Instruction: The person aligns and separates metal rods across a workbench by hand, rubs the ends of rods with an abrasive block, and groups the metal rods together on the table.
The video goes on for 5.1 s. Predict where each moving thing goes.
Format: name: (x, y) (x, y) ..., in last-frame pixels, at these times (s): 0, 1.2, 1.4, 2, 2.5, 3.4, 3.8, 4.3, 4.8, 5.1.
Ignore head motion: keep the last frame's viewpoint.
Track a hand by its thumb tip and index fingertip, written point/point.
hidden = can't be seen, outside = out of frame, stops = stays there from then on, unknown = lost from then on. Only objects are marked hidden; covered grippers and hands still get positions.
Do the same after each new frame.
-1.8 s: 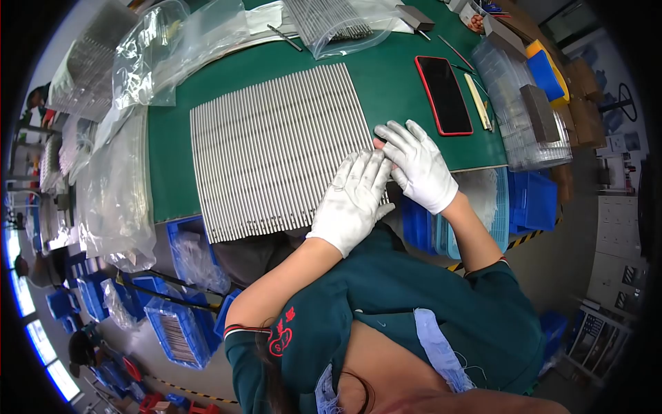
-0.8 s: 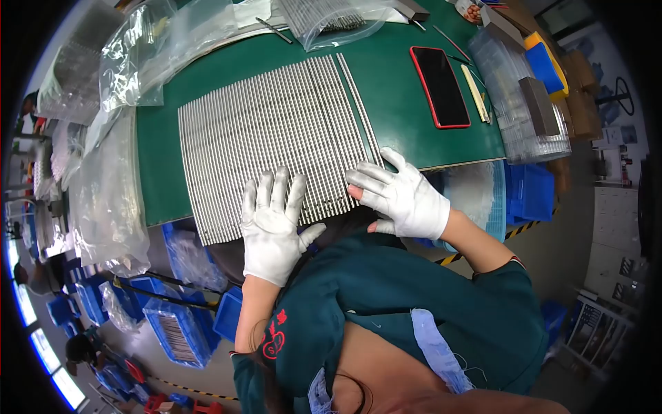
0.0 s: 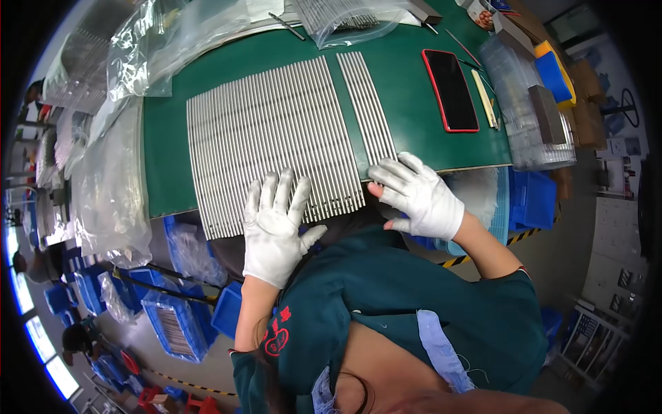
left hand: (319, 229)/(303, 177) (274, 245)/(236, 205) (267, 247)/(226, 211) (260, 249)/(216, 211) (260, 247)/(224, 208) (300, 243)/(267, 189) (288, 237)/(251, 186) (263, 237)/(224, 192) (301, 249)/(276, 202) (275, 248)/(247, 208)
right hand: (392, 230)/(375, 188) (350, 234)/(323, 192) (354, 234)/(329, 190) (306, 245)/(270, 206) (331, 242)/(302, 191) (348, 226)/(333, 165) (366, 141)/(371, 85) (381, 85)/(387, 56) stops

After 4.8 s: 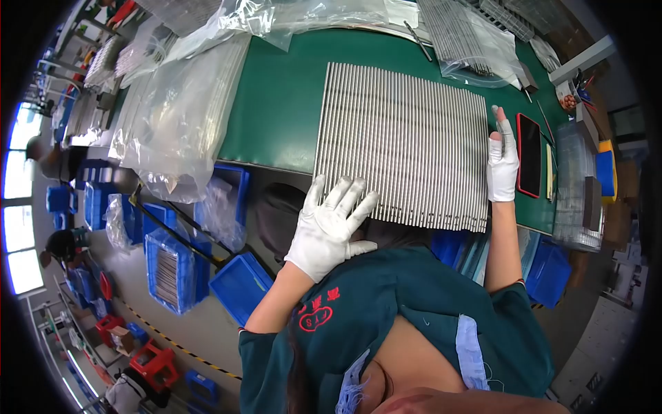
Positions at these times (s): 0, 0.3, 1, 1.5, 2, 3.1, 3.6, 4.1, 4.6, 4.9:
row of metal rods: (403, 143) (397, 145) (397, 145) (412, 148) (431, 152) (409, 136) (401, 137) (404, 138) (417, 146) (414, 147)
left hand: (372, 245)/(370, 194) (347, 236)/(339, 188) (381, 245)/(388, 199) (406, 243)/(425, 199) (429, 239)/(452, 191) (461, 242)/(480, 189) (444, 247)/(464, 193) (405, 214)/(405, 149) (356, 172)/(338, 118) (383, 182)/(367, 128)
right hand: (490, 131)/(498, 110) (489, 131)/(497, 110) (494, 133)/(503, 111) (519, 144)/(534, 122) (547, 161)/(544, 128) (565, 175)/(550, 136) (544, 146)/(520, 121) (533, 141)/(507, 117) (535, 140)/(510, 118) (538, 142)/(522, 122)

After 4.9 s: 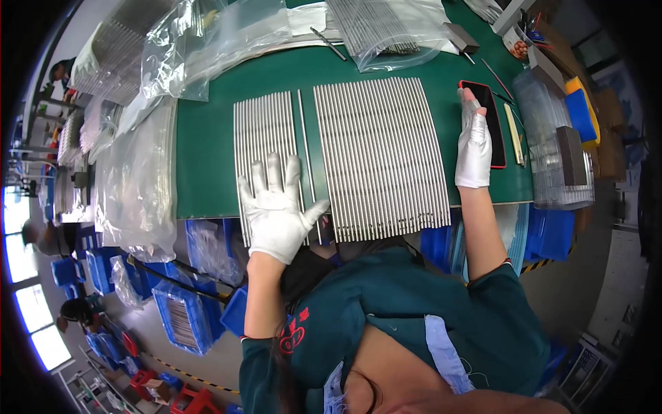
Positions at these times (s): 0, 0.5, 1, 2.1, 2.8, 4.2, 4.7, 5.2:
left hand: (323, 203)/(290, 156) (325, 210)/(297, 155) (305, 199)/(278, 160) (299, 259)/(264, 219) (272, 261)/(218, 222) (280, 256)/(228, 217) (274, 261)/(221, 222) (305, 254)/(263, 207)
right hand: (484, 109)/(465, 90) (460, 108)/(455, 87) (353, 154)/(343, 110) (288, 199)/(263, 160) (320, 283)/(287, 259) (446, 115)/(452, 87) stops

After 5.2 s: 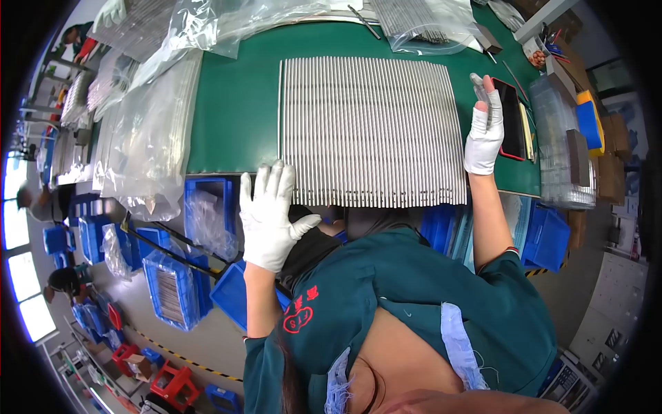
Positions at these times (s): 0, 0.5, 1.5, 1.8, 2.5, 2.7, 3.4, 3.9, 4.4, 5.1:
gray abrasive block: (487, 39) (487, 39) (487, 39) (487, 39) (487, 39) (487, 39) (487, 39) (486, 27) (484, 15) (407, 73)
left hand: (323, 218)/(286, 165) (331, 221)/(300, 165) (293, 221)/(260, 178) (343, 220)/(322, 164) (387, 224)/(393, 171) (362, 225)/(364, 166) (397, 221)/(404, 160) (393, 211)/(394, 156) (382, 201)/(399, 155) (391, 216)/(398, 170)
right hand: (474, 102)/(482, 77) (478, 102)/(486, 79) (475, 101)/(482, 77) (474, 101)/(482, 77) (484, 104)/(491, 81) (498, 105)/(505, 83) (493, 100)/(507, 77) (467, 24)/(485, 17) (476, 16)/(494, 12) (416, 97)/(403, 63)

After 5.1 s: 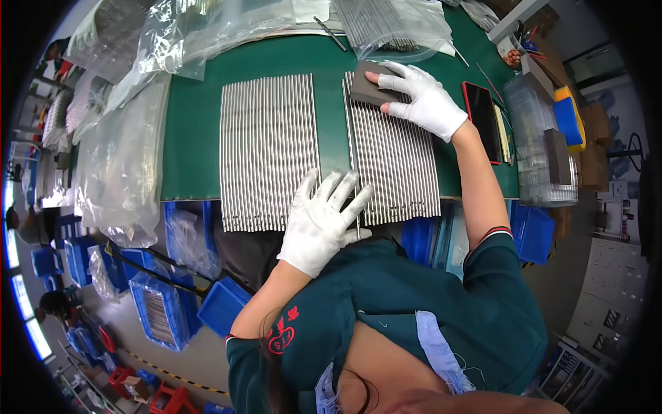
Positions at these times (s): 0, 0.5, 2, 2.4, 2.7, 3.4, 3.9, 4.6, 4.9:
gray abrasive block: (374, 85) (348, 98) (379, 84) (396, 43) (373, 73) (376, 78) (364, 93) (355, 96) (415, 30)
left hand: (363, 234)/(367, 187) (367, 235)/(371, 189) (367, 235)/(367, 186) (365, 229)/(359, 171) (365, 232)/(368, 178) (363, 222)/(370, 175) (370, 234)/(371, 182) stops
right hand: (383, 110)/(369, 76) (364, 115)/(341, 95) (392, 103)/(374, 74) (400, 66)/(397, 33) (383, 94)/(370, 61) (384, 99)/(368, 70) (378, 110)/(356, 88) (370, 112)/(348, 93) (420, 54)/(421, 29)

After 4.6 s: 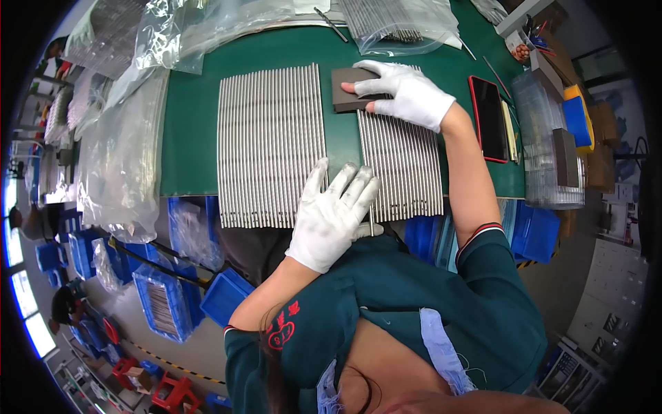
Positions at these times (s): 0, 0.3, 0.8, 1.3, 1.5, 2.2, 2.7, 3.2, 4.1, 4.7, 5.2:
row of metal rods: (357, 145) (356, 143) (355, 144) (355, 142) (351, 143) (314, 142) (311, 143) (314, 143) (318, 143) (320, 142) (326, 144)
gray abrasive block: (356, 89) (419, 21) (448, 27) (461, 44) (464, 49) stops
left hand: (374, 232)/(373, 180) (370, 230)/(370, 179) (372, 227)/(373, 172) (384, 233)/(393, 173) (424, 238)/(449, 183) (355, 236)/(356, 179) (345, 232)/(336, 171) (348, 231)/(334, 170) (371, 225)/(364, 170) (320, 249)/(322, 209) (301, 236)/(290, 195)
right hand: (371, 106)/(348, 86) (424, 45)/(425, 20) (440, 34)/(462, 21) (458, 32)/(483, 24) (466, 21)/(500, 16) (460, 26)/(488, 11) (314, 83)/(306, 62) (335, 124)/(325, 81) (381, 230)/(372, 180) (391, 251)/(380, 226) (373, 258)/(353, 227)

